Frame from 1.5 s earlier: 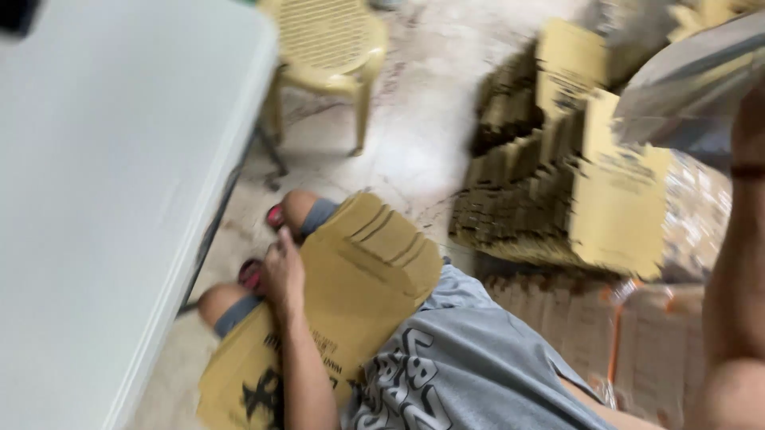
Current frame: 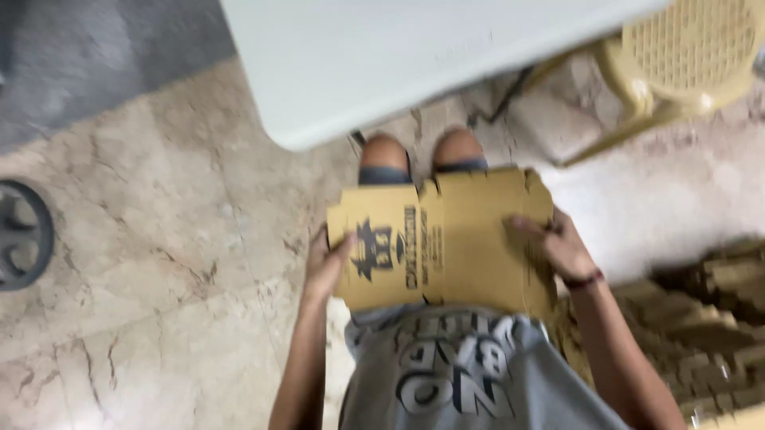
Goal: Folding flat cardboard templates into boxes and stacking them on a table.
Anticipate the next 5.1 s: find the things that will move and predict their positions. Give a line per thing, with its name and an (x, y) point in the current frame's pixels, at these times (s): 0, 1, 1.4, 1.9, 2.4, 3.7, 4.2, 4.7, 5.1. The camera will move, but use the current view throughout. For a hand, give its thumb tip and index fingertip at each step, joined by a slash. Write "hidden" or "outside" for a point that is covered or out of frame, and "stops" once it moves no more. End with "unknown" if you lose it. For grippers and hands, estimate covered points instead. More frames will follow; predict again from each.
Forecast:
stack of flat cardboard box templates: (440, 245) outside outside outside outside outside stops
left hand: (355, 234)/(345, 220) (216, 31)/outside (224, 54)/(166, 25) (198, 26)/outside (202, 34)/(192, 14) (407, 135)/(403, 123) (320, 186)/(317, 173) unknown
right hand: (509, 220)/(515, 206) outside outside outside outside outside outside outside outside

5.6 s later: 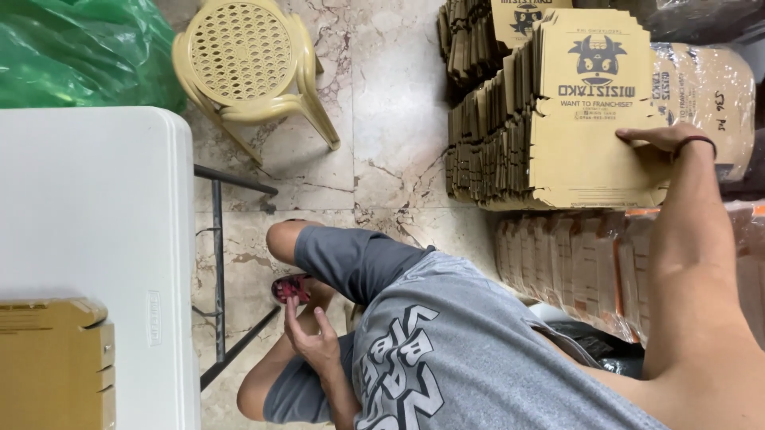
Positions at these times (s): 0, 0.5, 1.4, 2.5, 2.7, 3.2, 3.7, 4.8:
stack of flat cardboard box templates: (595, 111) (580, 117) (312, 422) (243, 384) outside outside outside outside
left hand: (315, 308)/(289, 298) (328, 295)/(310, 274) outside outside outside outside outside outside
right hand: (614, 132)/(656, 146) (610, 127)/(626, 112) (337, 315)/(344, 327) (265, 290)/(243, 264) (93, 342)/(50, 317) (8, 355)/outside (0, 264)/(32, 250) (16, 255)/(47, 240)

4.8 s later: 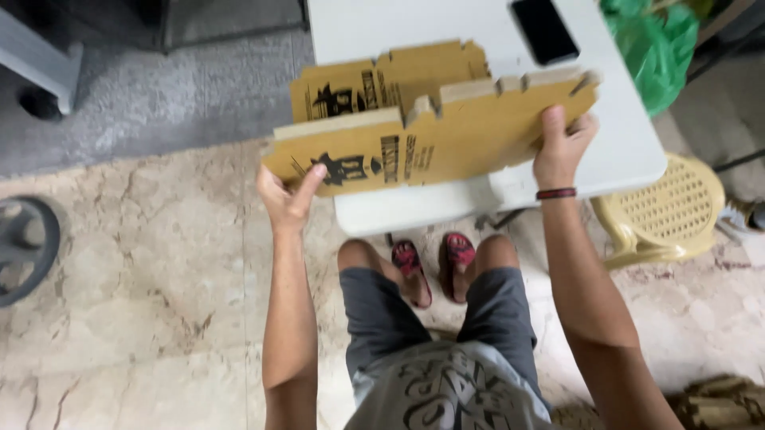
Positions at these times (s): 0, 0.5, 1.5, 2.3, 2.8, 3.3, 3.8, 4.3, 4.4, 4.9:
stack of flat cardboard box templates: (430, 137) (431, 133) (429, 318) (418, 328) (431, 338) (439, 354) (440, 356) (448, 358) (447, 369) (447, 379)
left hand: (322, 165)/(294, 143) (319, 177)/(299, 157) (351, 307)/(355, 302) (340, 329)/(335, 304) (376, 279)/(365, 264) (400, 287)/(399, 308) (388, 287)/(391, 313) (362, 298)/(372, 328) (357, 300)/(366, 333) (359, 308)/(367, 341)
right hand: (562, 102)/(564, 114) (529, 98)/(534, 103) (492, 286)/(517, 291) (439, 262)/(471, 266) (412, 279)/(441, 276) (404, 319)/(436, 309) (408, 331)/(432, 313) (476, 327)/(463, 310) (504, 356)/(471, 336) (484, 393)/(465, 377)

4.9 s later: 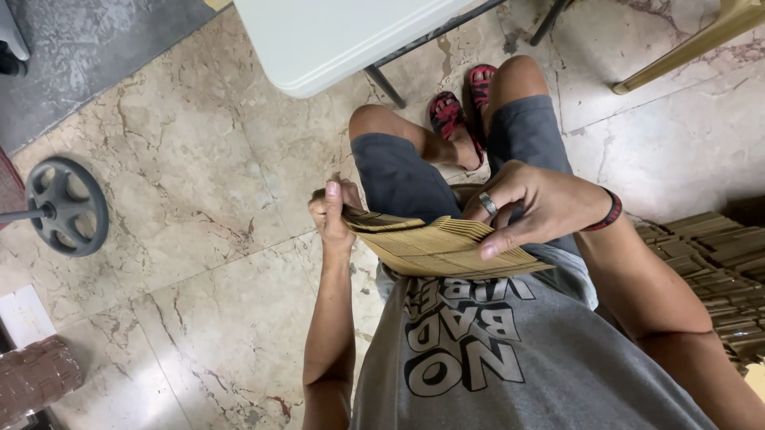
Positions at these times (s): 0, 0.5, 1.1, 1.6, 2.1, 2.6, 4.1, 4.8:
stack of flat cardboard box templates: (442, 245) (443, 245) (444, 232) (445, 225) (445, 226) (446, 225) (442, 224) (435, 220)
right hand: (478, 257)/(452, 242) (480, 250)/(458, 243) (476, 254)/(449, 217) (475, 242)/(448, 213) (468, 242)/(443, 210) (473, 242)/(446, 210) (470, 247)/(439, 205) (458, 258)/(437, 201)

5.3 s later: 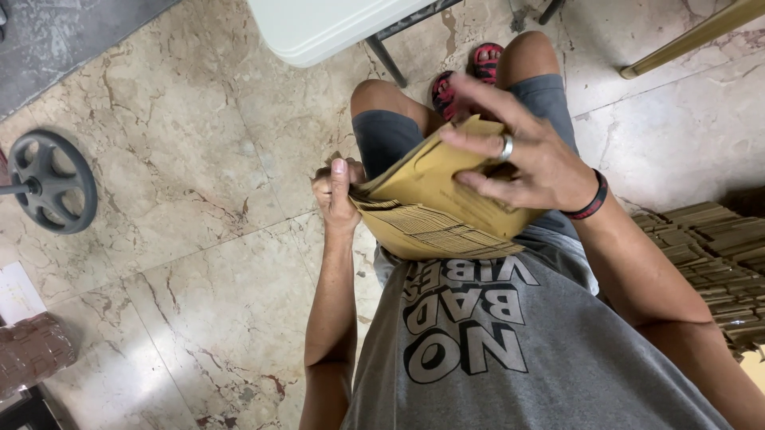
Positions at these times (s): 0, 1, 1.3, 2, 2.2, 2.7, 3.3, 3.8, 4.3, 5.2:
stack of flat cardboard box templates: (442, 197) (432, 196) (429, 199) (429, 199) (426, 200) (427, 195) (423, 197) (426, 194) (431, 193) (398, 177)
left hand: (339, 163)/(356, 193) (341, 159)/(345, 194) (342, 160)/(343, 195) (342, 162)/(344, 197) (342, 160)/(347, 195) (343, 161)/(344, 198) (343, 160)/(360, 191) (344, 162)/(352, 197) (345, 148)/(358, 187) (358, 122)/(365, 117)
right hand: (458, 179)/(439, 146) (446, 176)/(414, 162) (438, 240)/(414, 166) (433, 185)/(414, 154) (436, 187)/(399, 171) (427, 224)/(404, 170) (425, 187)/(395, 172) (419, 226)/(396, 171) (417, 182)/(410, 183) (696, 232)/(681, 211)

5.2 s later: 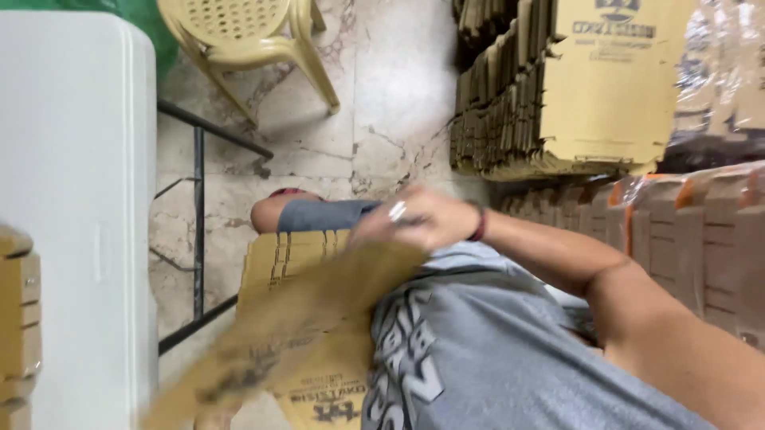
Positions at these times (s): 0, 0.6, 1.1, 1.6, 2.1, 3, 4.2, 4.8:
stack of flat cardboard box templates: (317, 358) (317, 310) (319, 315) (298, 371) (343, 378) (300, 341) outside outside
single flat cardboard box template: (287, 334) (604, 58) (597, 61) hidden hidden hidden hidden hidden
left hand: (249, 385)/(250, 372) (271, 319)/(272, 306) (271, 323)/(273, 303) (262, 394)/(241, 375) outside outside outside outside
right hand: (382, 234)/(363, 239) (633, 140)/(647, 135) (618, 119)/(642, 127) (312, 286)/(290, 261) (362, 290)/(345, 291) (338, 280)/(325, 276) (6, 261)/outside outside

